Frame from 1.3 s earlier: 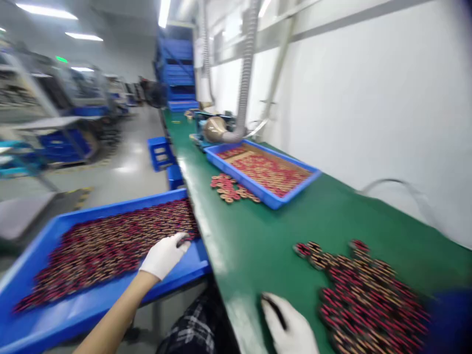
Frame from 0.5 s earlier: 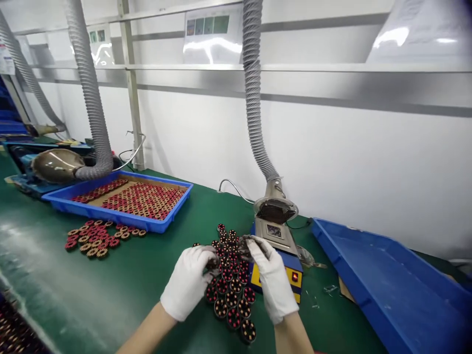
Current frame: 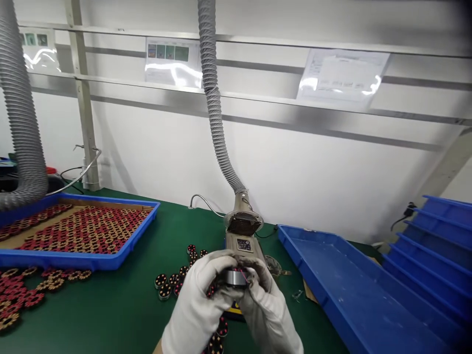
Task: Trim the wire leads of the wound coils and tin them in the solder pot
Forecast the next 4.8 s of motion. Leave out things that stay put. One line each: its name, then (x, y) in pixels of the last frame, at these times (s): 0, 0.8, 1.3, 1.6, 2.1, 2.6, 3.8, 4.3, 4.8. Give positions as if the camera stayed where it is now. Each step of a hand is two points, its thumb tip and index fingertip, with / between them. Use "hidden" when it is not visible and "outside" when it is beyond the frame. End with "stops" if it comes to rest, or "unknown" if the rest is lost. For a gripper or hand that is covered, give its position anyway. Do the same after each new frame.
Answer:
wound coil ring with red windings: (236, 276) (228, 272) (220, 275) (220, 276) (220, 278) (217, 279) (212, 286) (220, 279) (213, 284)
left hand: (233, 287)/(237, 263) (216, 283)/(226, 263) (204, 267)/(213, 259) (209, 271)/(217, 270) (213, 280)/(219, 271) (198, 268)/(205, 264) (214, 266)/(223, 262) (199, 262)/(198, 254) (200, 254)/(202, 240)
right hand: (251, 279)/(247, 261) (229, 274)/(228, 255) (229, 276)/(225, 259) (228, 277)/(225, 262) (233, 273)/(220, 269) (232, 278)/(222, 263) (208, 290)/(219, 281) (215, 289)/(229, 277) (212, 295)/(221, 282)

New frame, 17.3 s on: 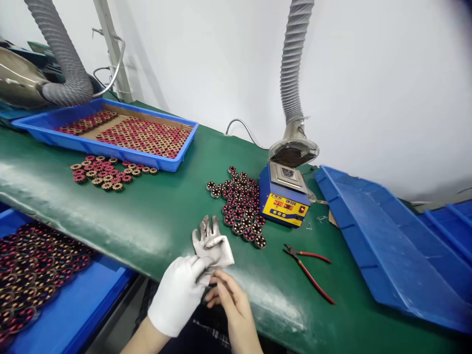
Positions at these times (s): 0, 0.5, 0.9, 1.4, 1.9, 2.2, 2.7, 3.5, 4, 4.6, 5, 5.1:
wound coil ring with red windings: hidden hidden hidden hidden (323, 186) (330, 188) (322, 193) (315, 187) (316, 187) (306, 191) stops
left hand: (204, 271)/(212, 261) (240, 308)/(254, 307) unknown
right hand: (221, 283)/(212, 272) (271, 257)/(257, 247) (293, 206)/(278, 193) (345, 178)/(337, 185) (341, 185)/(327, 172) (325, 188)/(330, 176) (342, 187)/(334, 188) (325, 186)/(314, 174) (331, 188)/(317, 182) (315, 190)/(307, 180) (317, 191)/(308, 183) (322, 189)/(309, 183)

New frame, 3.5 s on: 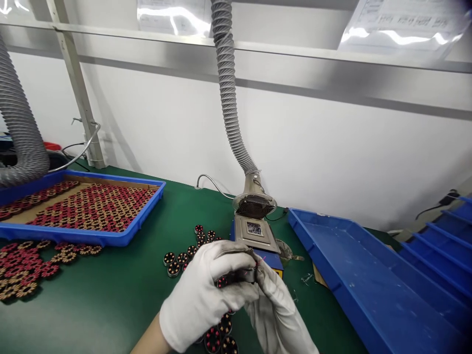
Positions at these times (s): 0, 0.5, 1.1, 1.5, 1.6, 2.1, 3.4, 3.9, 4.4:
wound coil ring with red windings: (249, 272) (251, 272) (242, 278) (243, 278) (244, 274) (243, 280) (252, 281) (252, 284) (243, 288)
left hand: (248, 282)/(255, 263) (247, 288)/(249, 255) (231, 277)/(241, 269) (230, 276)/(242, 270) (223, 265)/(234, 261) (223, 264)/(231, 264) (233, 270)/(236, 242) (242, 270)/(242, 250) (236, 265)/(239, 250)
right hand: (259, 270)/(251, 250) (266, 272)/(255, 260) (253, 275)/(247, 257) (257, 274)/(250, 261) (260, 272)/(248, 262) (260, 275)/(243, 264) (245, 294)/(268, 278) (244, 290)/(259, 286) (239, 295)/(253, 293)

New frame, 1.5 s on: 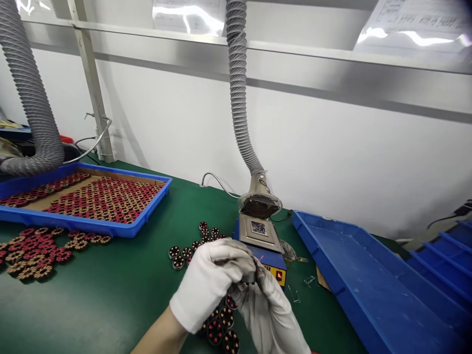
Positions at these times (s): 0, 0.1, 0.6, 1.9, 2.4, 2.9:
wound coil ring with red windings: (249, 272) (250, 269) (250, 273) (258, 275) (258, 277) (249, 280)
left hand: (237, 270)/(249, 264) (230, 258)/(241, 255) (231, 258)/(238, 257) (241, 263)/(244, 237) (249, 264)/(249, 245) (243, 259)/(246, 245)
right hand: (263, 269)/(255, 257) (267, 268)/(254, 258) (267, 270)/(249, 258) (252, 287)/(275, 273) (250, 284)/(266, 279) (245, 288)/(260, 286)

